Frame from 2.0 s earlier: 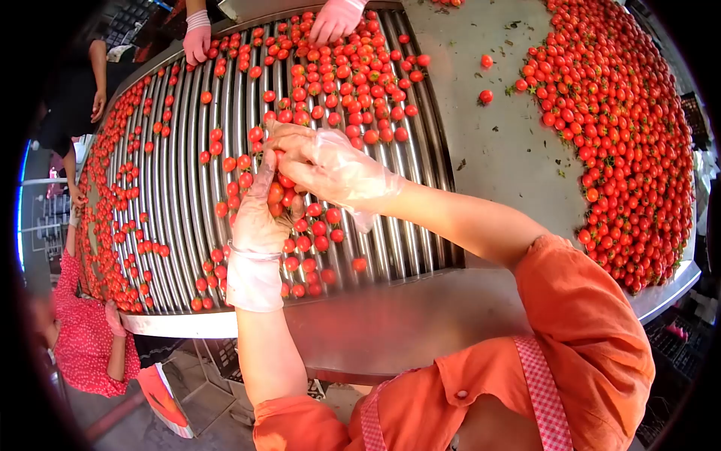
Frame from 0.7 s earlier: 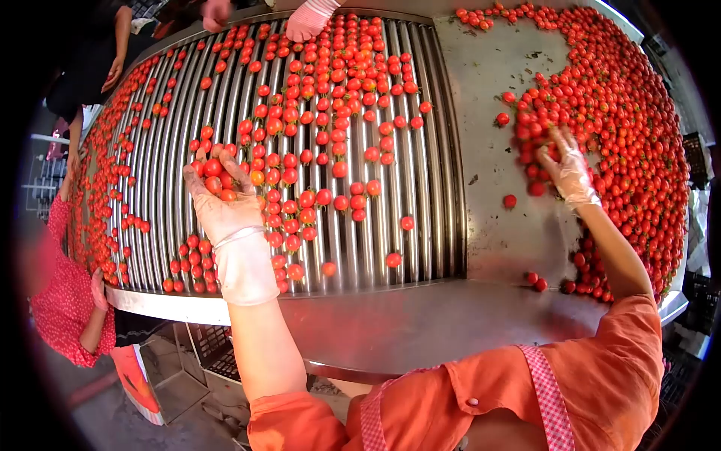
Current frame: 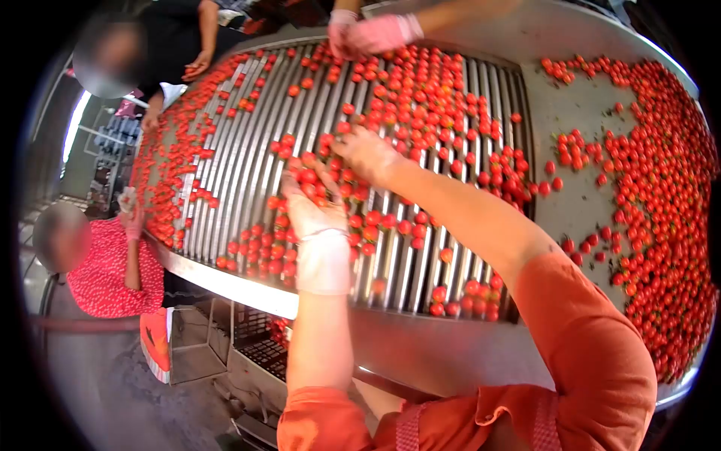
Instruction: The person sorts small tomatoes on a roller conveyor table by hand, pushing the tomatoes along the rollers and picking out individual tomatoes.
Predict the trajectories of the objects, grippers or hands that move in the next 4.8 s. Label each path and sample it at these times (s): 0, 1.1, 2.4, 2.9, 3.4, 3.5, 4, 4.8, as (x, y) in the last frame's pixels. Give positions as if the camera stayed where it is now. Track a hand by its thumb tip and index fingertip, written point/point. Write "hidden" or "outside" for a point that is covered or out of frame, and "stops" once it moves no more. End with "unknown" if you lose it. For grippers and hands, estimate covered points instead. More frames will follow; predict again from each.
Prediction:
handful of small red tomatoes: (310, 180) (244, 286) hidden hidden hidden hidden hidden hidden
handful of small red tomatoes: hidden hidden hidden hidden hidden (428, 199) (427, 212) (414, 194)
left hand: (282, 169)/(299, 161) (216, 292)/(219, 256) (381, 176)/(373, 158) (392, 175)/(387, 160) (412, 172)/(428, 172) (416, 172)/(434, 173) (442, 198)/(442, 173) (417, 182)/(416, 154)
right hand: (359, 169)/(341, 151) (478, 210)/(483, 172) (426, 303)/(407, 272) (508, 175)/(500, 163) (454, 154)/(458, 150) (455, 180)/(454, 179) (474, 201)/(471, 194) (470, 202)/(465, 184)

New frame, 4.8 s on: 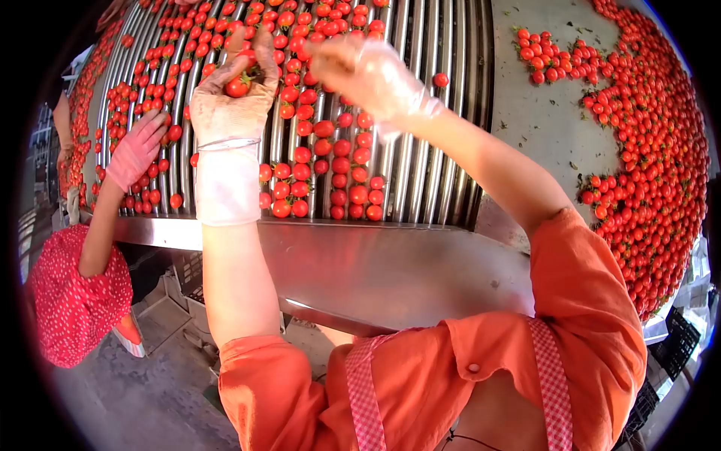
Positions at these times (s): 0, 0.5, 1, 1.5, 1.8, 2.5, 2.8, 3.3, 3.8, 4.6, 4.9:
handful of small red tomatoes: (239, 81) (223, 85) (285, 75) (216, 88) (249, 81) (402, 108) (336, 162) (274, 221) (245, 253) hidden hidden
handful of small red tomatoes: hidden hidden hidden hidden hidden hidden hidden hidden hidden (353, 62) (472, 81)
left hand: (236, 64)/(241, 31) (210, 63)/(220, 41) (252, 38)/(280, 33) (185, 79)/(206, 56) (220, 62)/(245, 46) (432, 63)/(441, 79) (463, 118)/(460, 125) (369, 102)/(374, 80) (214, 249)/(205, 248) (355, 51)/(348, 47) (461, 53)/(494, 56)
right hand: (322, 76)/(317, 54) (364, 163)/(350, 150) (302, 53)/(288, 30) (328, 60)/(301, 36) (322, 35)/(320, 17) (564, 59)/(578, 46) (539, 62)/(551, 45) (501, 100)/(495, 78) (567, 157)/(565, 137) (554, 190)/(548, 173) (505, 191)/(499, 180)

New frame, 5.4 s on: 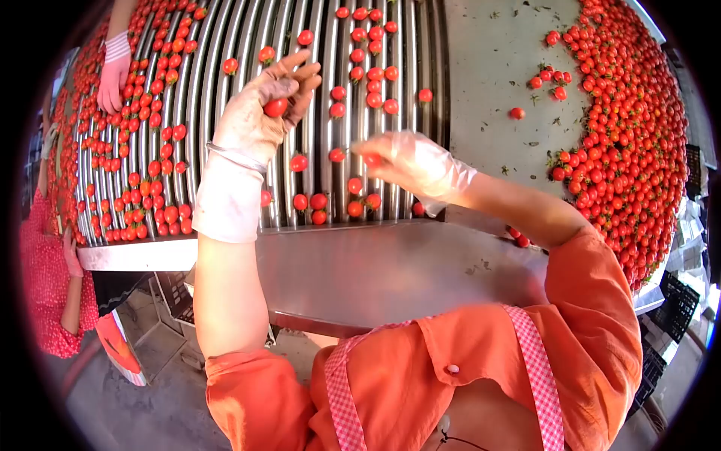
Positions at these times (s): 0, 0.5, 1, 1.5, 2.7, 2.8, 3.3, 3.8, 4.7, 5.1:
handful of small red tomatoes: (276, 107) (292, 87) (283, 83) (282, 79) (340, 77) (349, 78) (379, 81) (397, 83) (428, 90) (453, 88)
left hand: (291, 82)/(302, 59) (297, 77)/(313, 40) (278, 51)/(292, 36) (271, 49)/(281, 35) (325, 44)/(360, 32) (336, 43)/(370, 33) (372, 47)/(405, 38) (389, 48)/(417, 41) (423, 54)/(441, 52) (449, 65)/(455, 59)
right hand: (378, 171)/(362, 152) (472, 164)/(468, 103) (551, 245)/(583, 192) (395, 55)/(377, 23) (456, 157)/(445, 139) (450, 191)/(437, 181) (457, 178)/(451, 166) (463, 188)/(450, 177) (481, 123)/(466, 116) (485, 91)/(469, 74)

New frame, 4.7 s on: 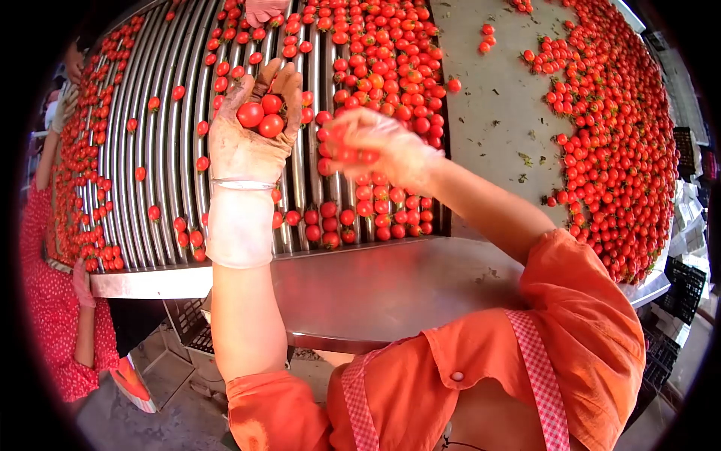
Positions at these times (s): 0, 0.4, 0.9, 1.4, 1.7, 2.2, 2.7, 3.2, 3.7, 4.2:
handful of small red tomatoes: (261, 115) (292, 104) (241, 104) (317, 101) (334, 111) (305, 95) (268, 115) (227, 336) hidden hidden
left hand: (241, 78)/(273, 66) (269, 78)/(294, 67) (212, 87)/(246, 52) (284, 63)/(332, 50) (307, 66)/(352, 57) (278, 71)/(325, 34) (236, 100)/(266, 52) (212, 336)/(203, 315) (199, 289)/(177, 278) (316, 120)/(312, 102)
right hand: (346, 136)/(335, 131) (277, 97)/(275, 81) (372, 101)/(362, 91) (369, 52)/(358, 42) (356, 62)/(358, 87) (414, 142)/(401, 108) (399, 194)/(380, 170) (426, 146)/(415, 133) (389, 168)/(381, 159) (497, 163)/(492, 125)

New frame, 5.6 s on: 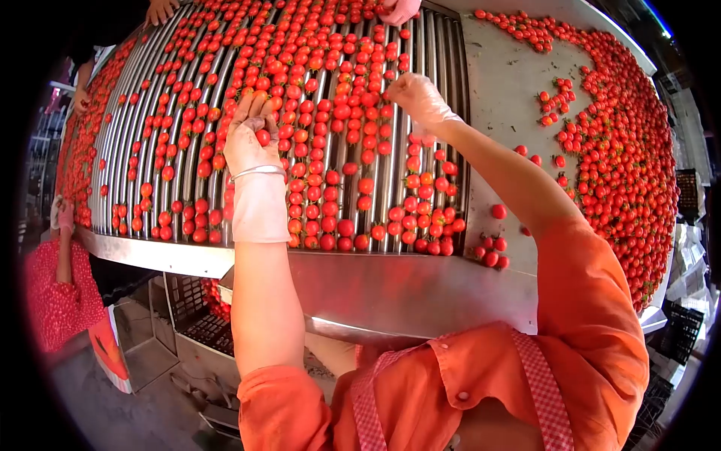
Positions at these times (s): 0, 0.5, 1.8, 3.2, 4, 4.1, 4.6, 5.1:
handful of small red tomatoes: (263, 136) hidden (405, 140) (427, 116) (467, 136) (455, 121) (461, 123) (463, 125)
left hand: (259, 119)/(252, 95) (313, 115)/(315, 128) (416, 117)/(415, 107) (426, 97)/(435, 86) (464, 100)/(473, 99) (451, 97)/(464, 94) (449, 96)/(474, 94) (456, 104)/(466, 99)
right hand: (388, 99)/(392, 93) (445, 142)/(432, 125) (562, 221)/(565, 202) (475, 232)/(464, 223) (506, 133)/(497, 124) (522, 139)/(515, 128) (486, 197)/(478, 183) (478, 190)/(469, 181)

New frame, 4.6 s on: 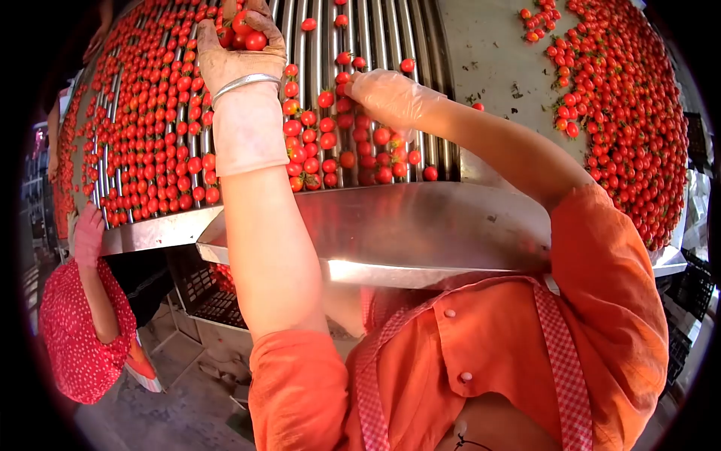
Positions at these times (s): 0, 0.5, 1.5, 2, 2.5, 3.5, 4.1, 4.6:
small red tomato: hidden hidden (310, 127) (200, 308) hidden hidden hidden hidden
left hand: (200, 20)/outside (211, 21)/(232, 6) (216, 305)/(213, 305) (185, 318)/(178, 320) (227, 161)/(213, 158) (180, 169)/(181, 148) (248, 176)/(233, 163) (360, 94)/(348, 84)
right hand: (377, 111)/(360, 94) (342, 102)/(335, 95) (319, 122)/(323, 119) (184, 300)/(177, 275) (553, 144)/(542, 134) (600, 141)/(592, 139) (601, 148)/(595, 146) (606, 151)/(598, 146)

